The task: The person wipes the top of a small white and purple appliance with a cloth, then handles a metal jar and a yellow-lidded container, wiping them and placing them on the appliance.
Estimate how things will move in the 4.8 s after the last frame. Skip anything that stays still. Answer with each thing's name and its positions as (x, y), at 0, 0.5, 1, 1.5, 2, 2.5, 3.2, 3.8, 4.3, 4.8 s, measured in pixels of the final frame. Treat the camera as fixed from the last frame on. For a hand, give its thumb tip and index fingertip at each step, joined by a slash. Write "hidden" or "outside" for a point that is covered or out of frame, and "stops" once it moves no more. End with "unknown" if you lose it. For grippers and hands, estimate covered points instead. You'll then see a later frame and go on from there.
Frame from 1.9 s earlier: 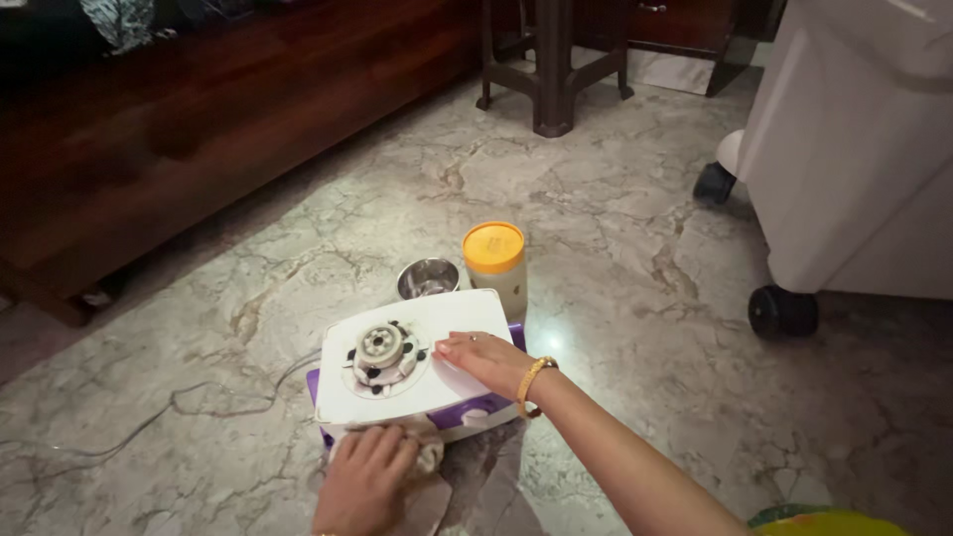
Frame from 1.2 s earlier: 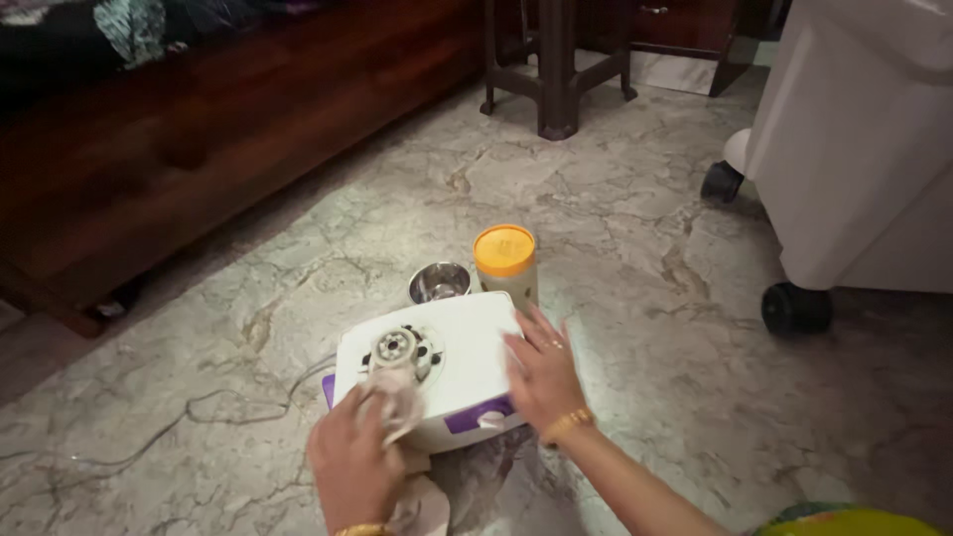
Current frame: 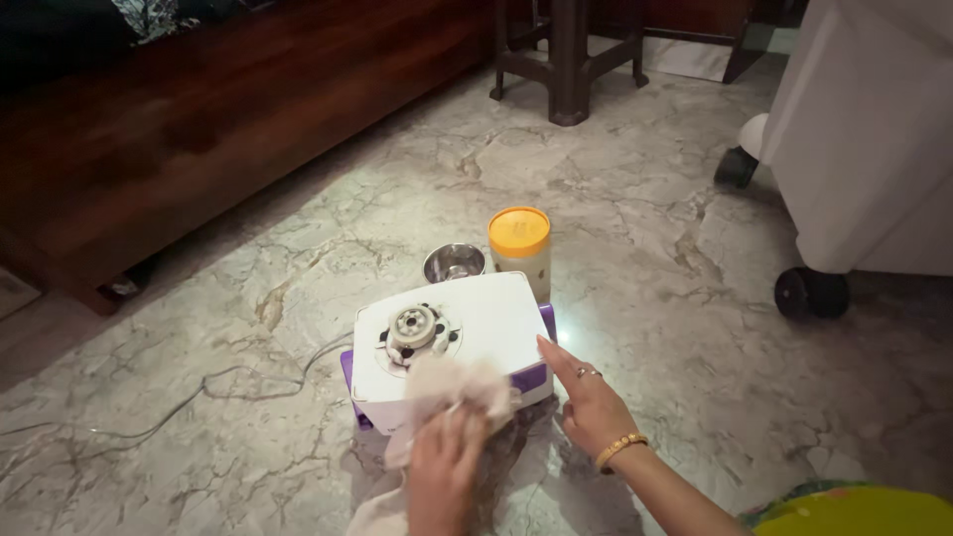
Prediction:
pale beige cloth: (442, 399) (418, 381) (448, 417) (420, 375) (394, 376) (407, 367) (417, 375) (525, 339) (492, 339) (496, 349)
white and purple mixer base: (450, 348) (450, 348) (450, 348) (450, 348) (450, 348) (450, 348) (450, 348) (450, 348) (439, 371) (449, 372)
left hand: (473, 449)/(476, 418) (451, 429)/(459, 392) (465, 453)/(464, 426) (437, 427)/(443, 367) (434, 358)/(409, 318) (472, 359)/(459, 307) (400, 370)/(405, 344) (413, 336)/(383, 310) (424, 335)/(412, 320) (430, 343)/(411, 316)
right hand: (580, 409)/(541, 339) (572, 419)/(557, 346) (586, 414)/(552, 345) (546, 397)/(506, 352) (545, 403)/(507, 350) (540, 403)/(501, 353) (516, 408)/(504, 357) (500, 277)/(518, 280) (471, 384)/(467, 366) (472, 372)/(471, 334)

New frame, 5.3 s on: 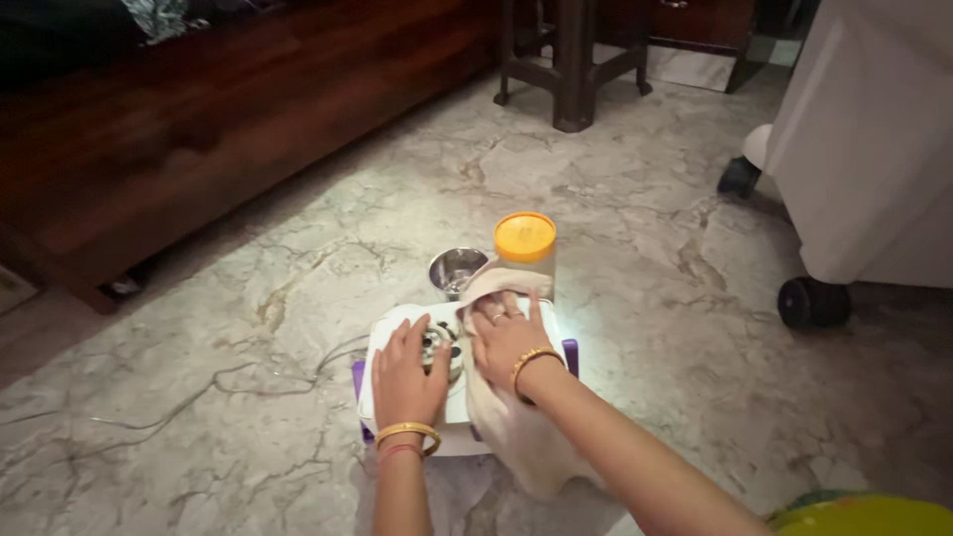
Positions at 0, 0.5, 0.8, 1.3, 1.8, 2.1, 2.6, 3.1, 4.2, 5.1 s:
pale beige cloth: (514, 380) (548, 366) (512, 395) (541, 393) (497, 386) (503, 417) (413, 352) (361, 435) (420, 372) (453, 357)
left hand: (447, 346)/(424, 317) (449, 346)/(427, 317) (450, 347)/(429, 318) (448, 349)/(425, 320) (454, 354)/(428, 320) (475, 390)/(432, 340) (414, 338)/(406, 313) (346, 361)/(330, 337) (514, 339)/(512, 317) (503, 386)/(501, 359)
right hand: (475, 339)/(476, 308) (534, 367)/(531, 336) (475, 352)/(476, 320) (522, 360)/(525, 332) (497, 439)/(485, 427) (466, 344)/(447, 341) (481, 395)/(477, 335) (485, 368)/(488, 320) (536, 316)/(529, 298) (512, 339)/(517, 301)

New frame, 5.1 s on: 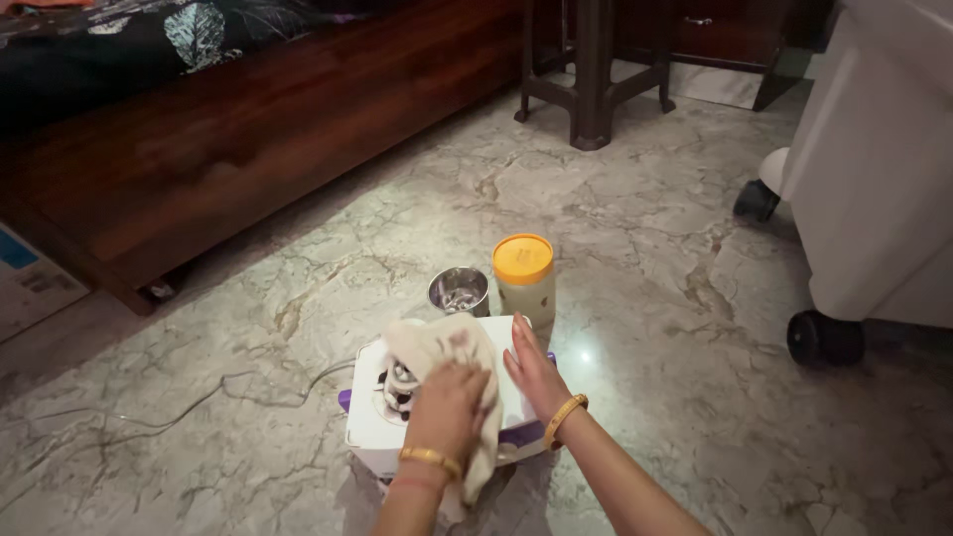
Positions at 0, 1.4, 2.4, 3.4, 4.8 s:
pale beige cloth: (441, 372) (395, 402) (436, 378) (307, 438) (307, 438)
left hand: (487, 403)/(487, 376) (413, 324)/(404, 333) (482, 360)/(488, 341) (400, 332)/(372, 330) (424, 336)/(408, 319)
right hand: (506, 356)/(513, 318) (510, 334)/(505, 319) (515, 336)/(508, 321) (479, 366)/(486, 346) (458, 308)/(472, 318)

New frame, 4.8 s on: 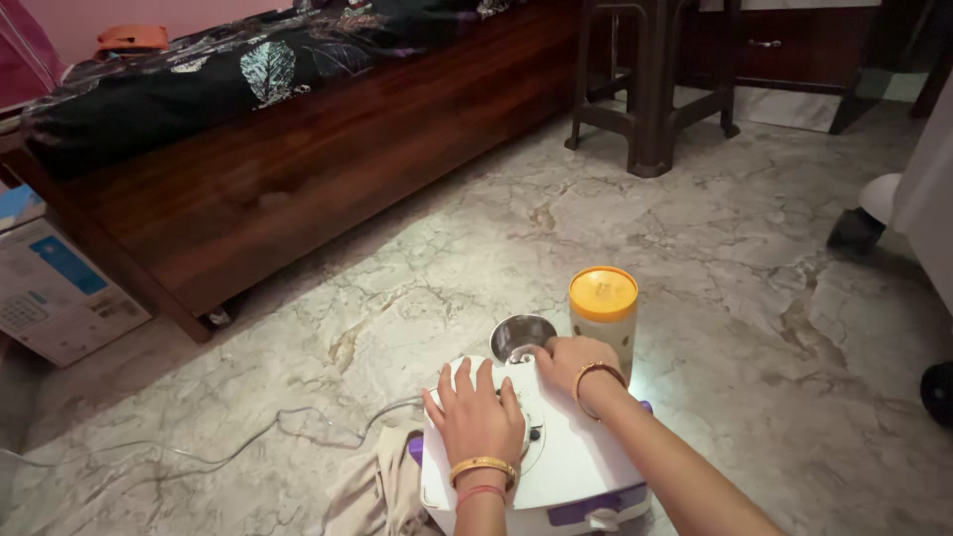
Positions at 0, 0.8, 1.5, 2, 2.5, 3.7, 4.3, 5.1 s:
small steel mixer jar: (523, 339) (546, 315) (575, 376) (559, 390) (563, 380) (529, 400) (528, 422) (515, 411)
left hand: (507, 383)/(488, 363) (508, 387)/(483, 362) (573, 427)/(572, 424) (580, 458)/(592, 431) (628, 429)/(596, 402) (638, 444)/(588, 382) (472, 414)/(509, 363) (566, 342)/(560, 353)
right hand: (538, 350)/(551, 359) (572, 331)/(568, 302) (616, 405)/(599, 316) (598, 466)/(546, 325) (588, 426)/(564, 333) (568, 437)/(547, 352) (560, 472)/(538, 361) (545, 447)/(539, 366)

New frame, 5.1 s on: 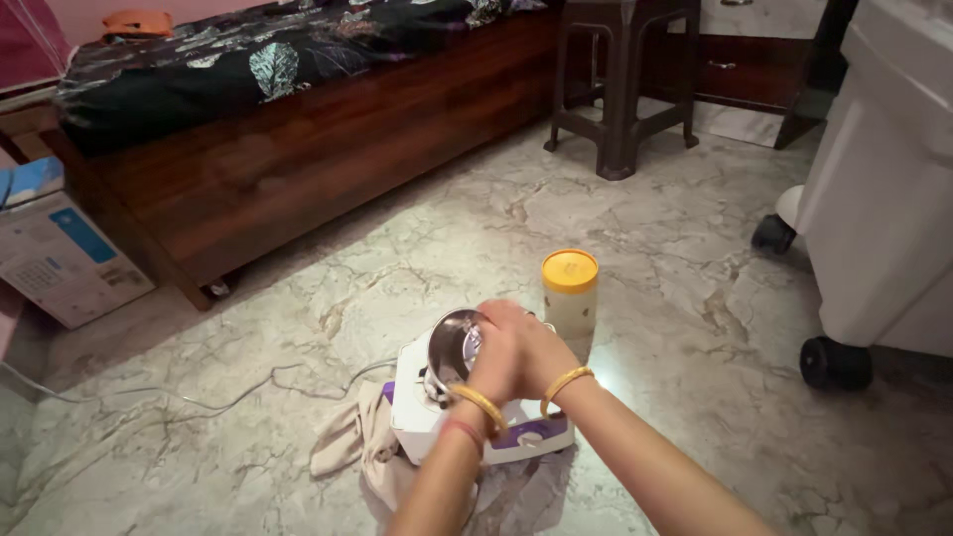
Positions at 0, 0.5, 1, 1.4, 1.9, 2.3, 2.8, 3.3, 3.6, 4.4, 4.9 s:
left hand: (506, 299)/(506, 313) (455, 399)/(459, 354) (504, 412)/(500, 391) (502, 318)/(492, 310) (449, 399)/(448, 389) (488, 412)/(489, 393) (529, 378)/(501, 396) (494, 339)/(495, 343) (494, 375)/(491, 374) (513, 414)/(475, 359) (499, 345)/(494, 334)
right hand: (486, 378)/(484, 317) (494, 401)/(483, 321) (495, 401)/(482, 322) (481, 379)/(477, 320) (487, 403)/(477, 321) (492, 404)/(479, 321) (492, 383)/(493, 314) (485, 383)/(483, 316) (488, 387)/(482, 316) (493, 394)/(483, 318) (494, 393)/(488, 320)

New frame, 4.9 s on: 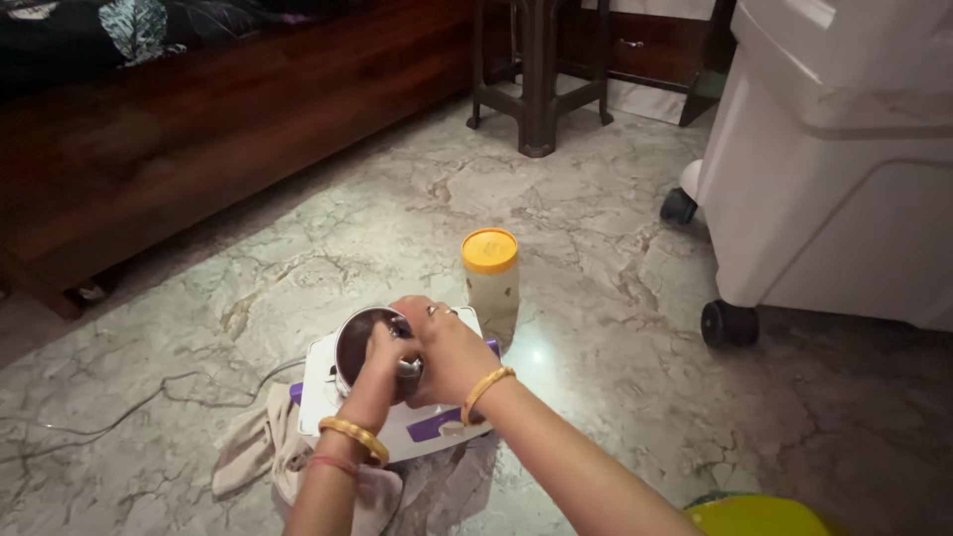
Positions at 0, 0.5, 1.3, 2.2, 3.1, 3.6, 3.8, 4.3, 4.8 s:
small steel mixer jar: (377, 350) (392, 349) (391, 352) (391, 359) (425, 330) (420, 311) stops
yellow-lidded container: (491, 277) (491, 277) (491, 277) (491, 277) (491, 277) (491, 277) (491, 277) (491, 269) (509, 303)
left hand: (415, 337)/(412, 326) (429, 373)/(401, 341) (334, 312)/(381, 323) (348, 367)/(392, 322) (437, 380)/(407, 311) (455, 341)/(430, 307) (503, 354)/(496, 336) (492, 344)/(480, 302) (497, 347)/(482, 311)
right hand: (410, 390)/(401, 312) (409, 384)/(401, 313) (415, 394)/(405, 311) (412, 399)/(400, 315) (447, 381)/(463, 300) (487, 342)/(489, 313) (499, 343)/(495, 315) (506, 321)/(499, 306) (500, 333)/(505, 260)

